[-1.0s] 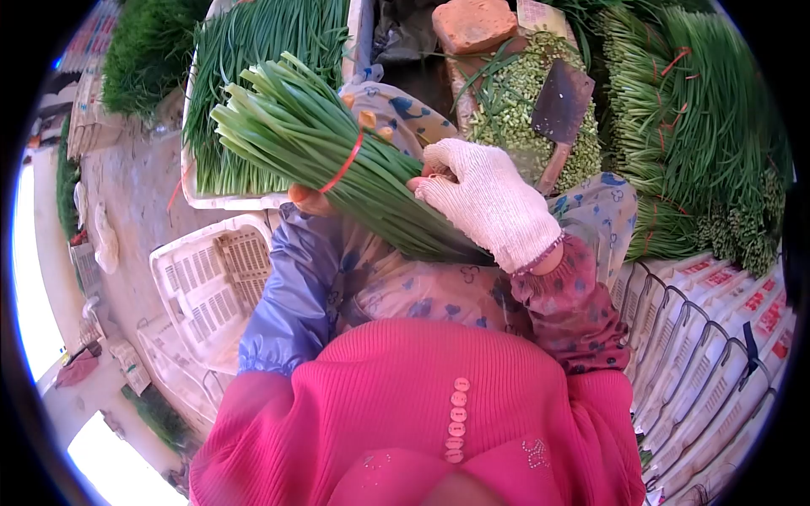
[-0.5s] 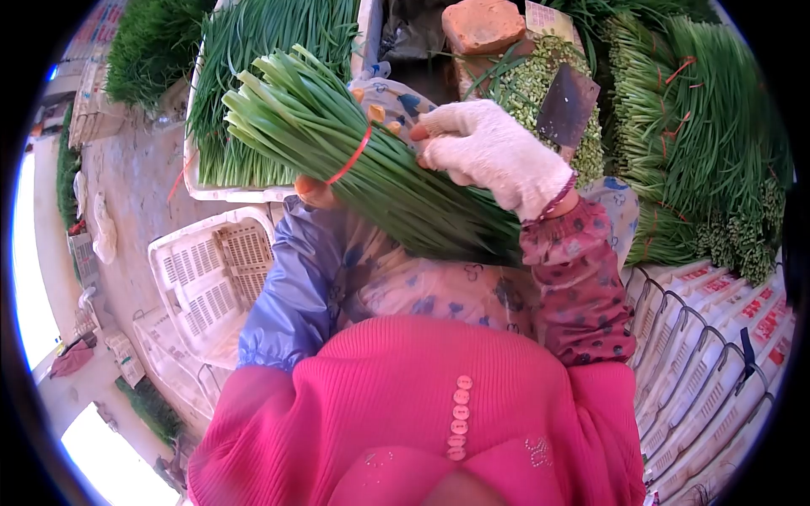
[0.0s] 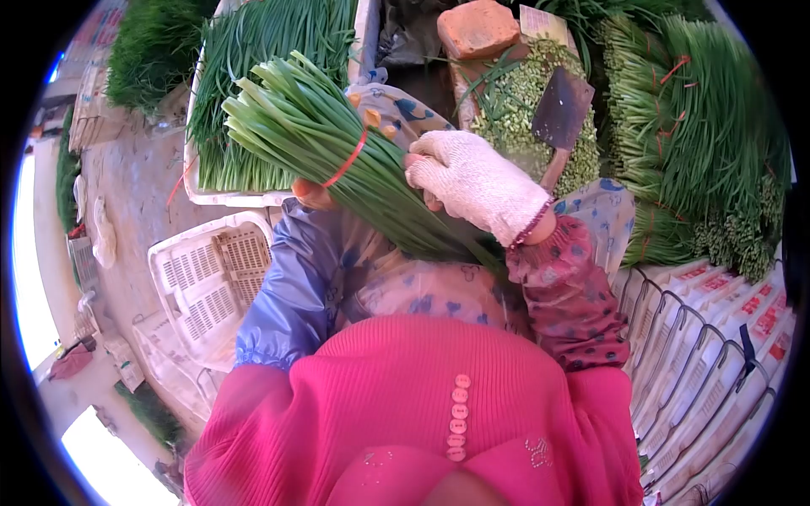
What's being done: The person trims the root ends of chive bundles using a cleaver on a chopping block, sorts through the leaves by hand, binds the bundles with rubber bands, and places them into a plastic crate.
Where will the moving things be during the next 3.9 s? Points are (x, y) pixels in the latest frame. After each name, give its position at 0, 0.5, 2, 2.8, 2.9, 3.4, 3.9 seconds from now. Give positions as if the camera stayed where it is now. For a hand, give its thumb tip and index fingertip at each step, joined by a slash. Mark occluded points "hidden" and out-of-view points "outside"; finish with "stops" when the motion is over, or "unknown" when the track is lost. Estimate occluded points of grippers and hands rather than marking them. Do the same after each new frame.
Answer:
chive bundle with red rubber band: (361, 167) (355, 171) (485, 107) (94, 139) (99, 149) (134, 128) (98, 216)
left hand: (293, 189)/(334, 98) (290, 203)/(323, 97) (494, 192)/(485, 32) unknown
right hand: (411, 167)/(415, 172) (375, 129)/(370, 125) (454, 201)/(509, 74) (508, 169)/(501, 153) (504, 161)/(497, 148) (189, 190)/(193, 164) (528, 105)/(520, 83)

